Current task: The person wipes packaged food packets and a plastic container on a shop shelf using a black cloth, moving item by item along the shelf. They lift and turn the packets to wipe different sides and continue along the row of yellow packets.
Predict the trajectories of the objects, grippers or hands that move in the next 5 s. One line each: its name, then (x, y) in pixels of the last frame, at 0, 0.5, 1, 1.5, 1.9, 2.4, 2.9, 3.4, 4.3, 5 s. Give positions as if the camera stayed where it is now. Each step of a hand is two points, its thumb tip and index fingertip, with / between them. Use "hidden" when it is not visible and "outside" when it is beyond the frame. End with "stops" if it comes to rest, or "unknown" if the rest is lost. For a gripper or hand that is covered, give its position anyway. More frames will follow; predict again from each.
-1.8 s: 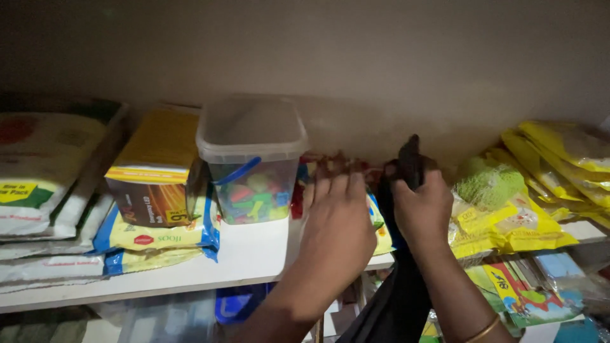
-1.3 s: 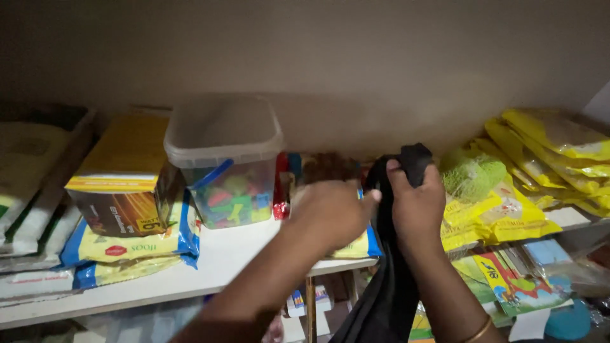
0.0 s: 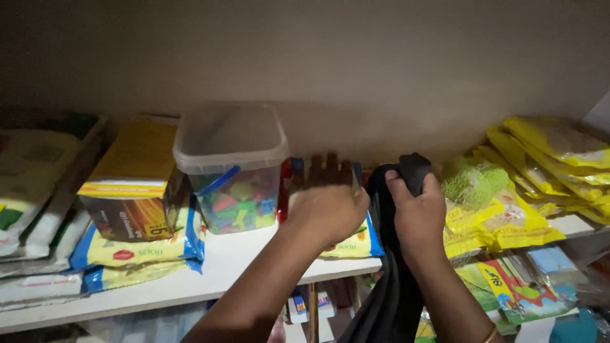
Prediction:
cream and blue Gunjan sooji packet: (337, 213) (340, 212) (335, 201) (335, 203) (334, 206) (335, 207) (335, 184) stops
black cloth: (394, 267) (397, 268) (388, 259) (392, 260) (390, 285) (387, 283) (383, 299) (385, 280) (466, 242) (364, 235)
green scrubbers in a net bag: (473, 184) (473, 184) (473, 184) (473, 184) (473, 184) (473, 184) (473, 184) (427, 102) (358, 196) (328, 192)
left hand: (363, 189)/(345, 202) (370, 183)/(352, 191) (359, 193)/(345, 226) (364, 196)/(345, 225) (341, 189)/(335, 200) (340, 201)/(336, 204) (478, 173)/(450, 146) (424, 142)/(413, 81) (325, 221)/(337, 175) (328, 217)/(330, 193)
right hand: (390, 173)/(400, 172) (390, 174)/(397, 176) (387, 173)/(394, 175) (390, 170)/(394, 169) (369, 194)/(372, 182) (373, 202)/(373, 172) (384, 245)/(393, 219) (385, 239)/(388, 211) (518, 196)/(532, 177) (373, 179)/(378, 147)

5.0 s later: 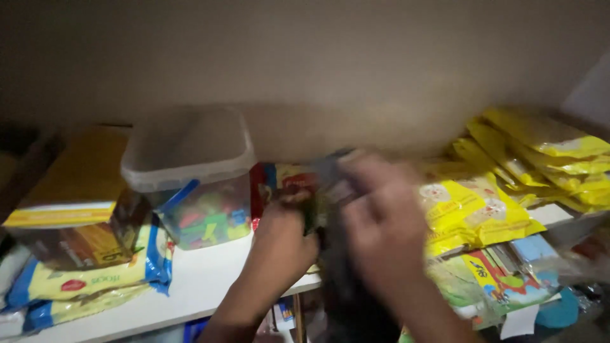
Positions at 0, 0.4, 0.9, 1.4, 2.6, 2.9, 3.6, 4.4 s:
black cloth: (345, 262) (378, 271) (367, 279) (375, 288) (345, 284) (372, 266) (385, 280) (363, 281)
green scrubbers in a net bag: (307, 210) (340, 215) (342, 213) (344, 218) (315, 213) (327, 220) (323, 215) (316, 244)
left hand: (307, 236)/(309, 210) (314, 243)/(312, 199) (317, 237)/(312, 197) (312, 239)/(314, 198) (310, 255)/(315, 233) (321, 252)/(308, 236) (322, 253)/(313, 224) (315, 258)/(324, 234)
right hand: (352, 199)/(355, 168) (390, 202)/(384, 177) (383, 203)/(379, 180) (385, 211)/(387, 190) (342, 220)/(343, 191) (373, 190)/(386, 170) (375, 245)/(362, 189) (320, 205)/(314, 175)

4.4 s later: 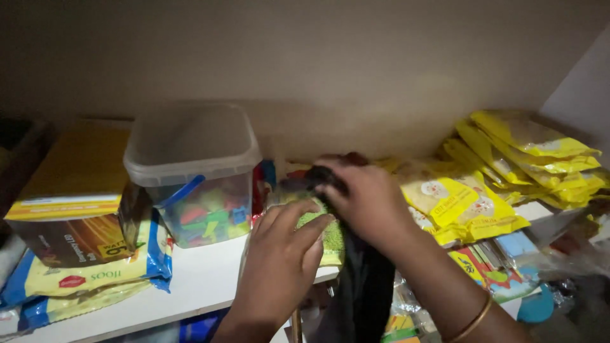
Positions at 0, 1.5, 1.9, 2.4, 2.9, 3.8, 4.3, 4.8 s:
black cloth: (364, 267) (350, 279) (363, 254) (351, 261) (342, 267) (341, 281) (346, 277) (346, 273)
green scrubbers in a net bag: (322, 229) hidden (321, 205) (316, 208) (310, 209) (296, 231) (300, 231) (307, 204)
left hand: (319, 244)/(327, 221) (317, 239)/(309, 215) (318, 237)/(308, 219) (319, 238)/(309, 219) (318, 236)/(308, 218) (307, 238)/(303, 217) (314, 240)/(308, 221) (310, 241)/(307, 220)
right hand: (322, 194)/(316, 164) (340, 179)/(353, 155) (353, 168)/(359, 146) (342, 178)/(344, 154) (336, 184)/(340, 158) (332, 195)/(340, 161) (335, 190)/(342, 158) (346, 179)/(358, 152)

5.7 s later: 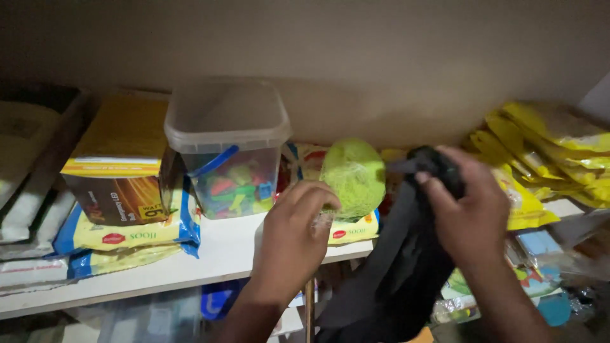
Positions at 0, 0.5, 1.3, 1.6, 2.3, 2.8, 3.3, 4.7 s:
black cloth: (405, 257) (363, 262) (366, 270) (379, 244) (394, 237) (389, 239) (400, 243) (436, 243)
green scrubbers in a net bag: (353, 178) (371, 178) (398, 179) (352, 183) (363, 179) (362, 176) (384, 176) (438, 164)
left hand: (330, 218)/(334, 204) (337, 233)/(344, 219) (330, 212)/(323, 212) (337, 210)/(334, 207) (334, 209)/(331, 209) (333, 211)/(329, 209) (331, 209)/(328, 210) (331, 207)/(327, 201)
right hand: (417, 180)/(437, 155) (365, 204)/(370, 165) (344, 213)/(344, 164) (375, 160)/(380, 131) (391, 143)/(399, 116) (386, 155)/(389, 124) (401, 159)/(407, 131) (470, 172)/(488, 133)

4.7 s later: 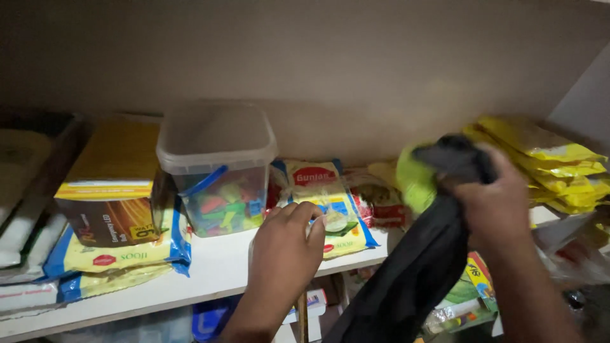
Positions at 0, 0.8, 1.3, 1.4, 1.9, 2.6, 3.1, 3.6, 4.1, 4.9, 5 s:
black cloth: (419, 252) (387, 254) (382, 250) (381, 250) (381, 245) (373, 248) (377, 254) (356, 256) (380, 238) (390, 299) (375, 305)
green scrubbers in a net bag: (416, 178) (359, 179) (343, 193) (337, 207) (335, 205) (323, 227) (329, 217) (320, 198) (332, 209) (331, 236) (335, 230)
left hand: (319, 223)/(315, 216) (345, 269)/(331, 277) (346, 203)/(302, 180) (337, 191)/(300, 186) (317, 205)/(307, 172) (318, 225)/(297, 178) (314, 205)/(305, 181) (326, 200)/(308, 185) (365, 227)/(342, 175) (324, 222)/(319, 194) (325, 223)/(322, 197)
right hand: (445, 184)/(459, 148) (393, 178)/(385, 163) (391, 189)/(386, 175) (393, 186)/(387, 176) (394, 186)/(391, 179) (351, 192)/(354, 158) (388, 180)/(385, 156) (357, 196)/(366, 166) (396, 157)/(410, 126) (366, 232)/(351, 203) (376, 242)/(366, 217)

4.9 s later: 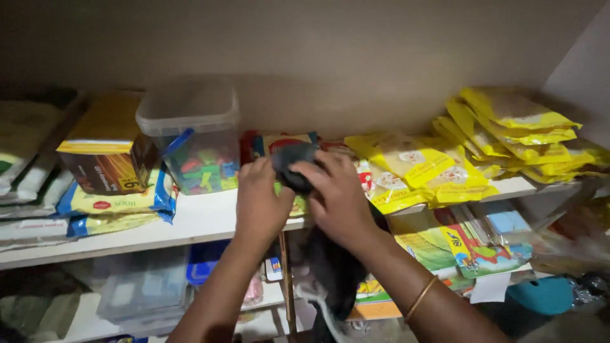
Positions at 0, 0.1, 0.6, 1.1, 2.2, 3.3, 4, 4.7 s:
black cloth: (334, 248) (322, 253) (335, 262) (324, 245) (326, 230) (334, 220) stops
green scrubbers in a net bag: (294, 198) (295, 192) (304, 189) (296, 185) (296, 173) (304, 172) (295, 169) (300, 182)
left hand: (287, 186)/(283, 161) (287, 186)/(284, 164) (289, 188)/(297, 174) (302, 188)/(288, 171) (298, 186)/(286, 156) (322, 203)/(311, 169) (305, 192)/(291, 178) (295, 181)/(303, 173)
right hand: (320, 194)/(302, 166) (330, 204)/(316, 178) (345, 212)/(326, 184) (316, 178)/(311, 154) (328, 155)/(329, 136) (343, 148)/(350, 141) stops

